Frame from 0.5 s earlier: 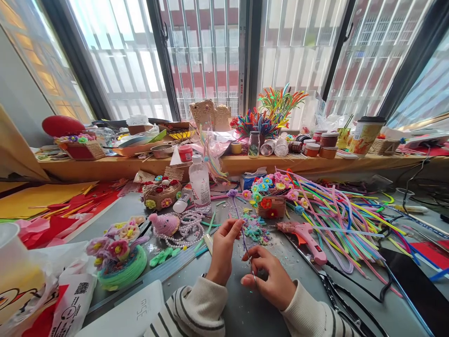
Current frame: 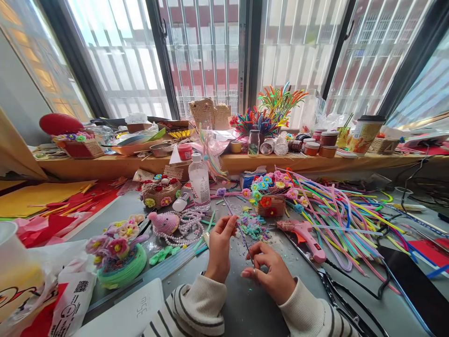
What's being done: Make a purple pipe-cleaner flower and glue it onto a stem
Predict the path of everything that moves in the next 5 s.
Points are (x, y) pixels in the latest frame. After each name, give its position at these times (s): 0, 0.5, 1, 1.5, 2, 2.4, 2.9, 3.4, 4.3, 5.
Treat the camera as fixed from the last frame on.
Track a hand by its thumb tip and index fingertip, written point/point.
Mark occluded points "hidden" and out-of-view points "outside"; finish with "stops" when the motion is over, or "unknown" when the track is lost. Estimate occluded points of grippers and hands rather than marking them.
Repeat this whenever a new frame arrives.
left hand: (237, 218)/(236, 221) (244, 222)/(245, 225) (239, 219)/(239, 224) (245, 222)/(245, 228) (240, 220)/(239, 227) (237, 218)/(237, 228) (237, 219)/(235, 227) (234, 217)/(232, 226) (240, 219)/(238, 228) (244, 222)/(243, 231)
right hand: (241, 269)/(258, 281) (245, 274)/(253, 281) (246, 267)/(258, 278) (243, 277)/(257, 280) (243, 265)/(261, 279) (246, 274)/(254, 282) (242, 277)/(255, 283) (245, 267)/(260, 280) (245, 273)/(258, 281) (253, 274)/(250, 286)

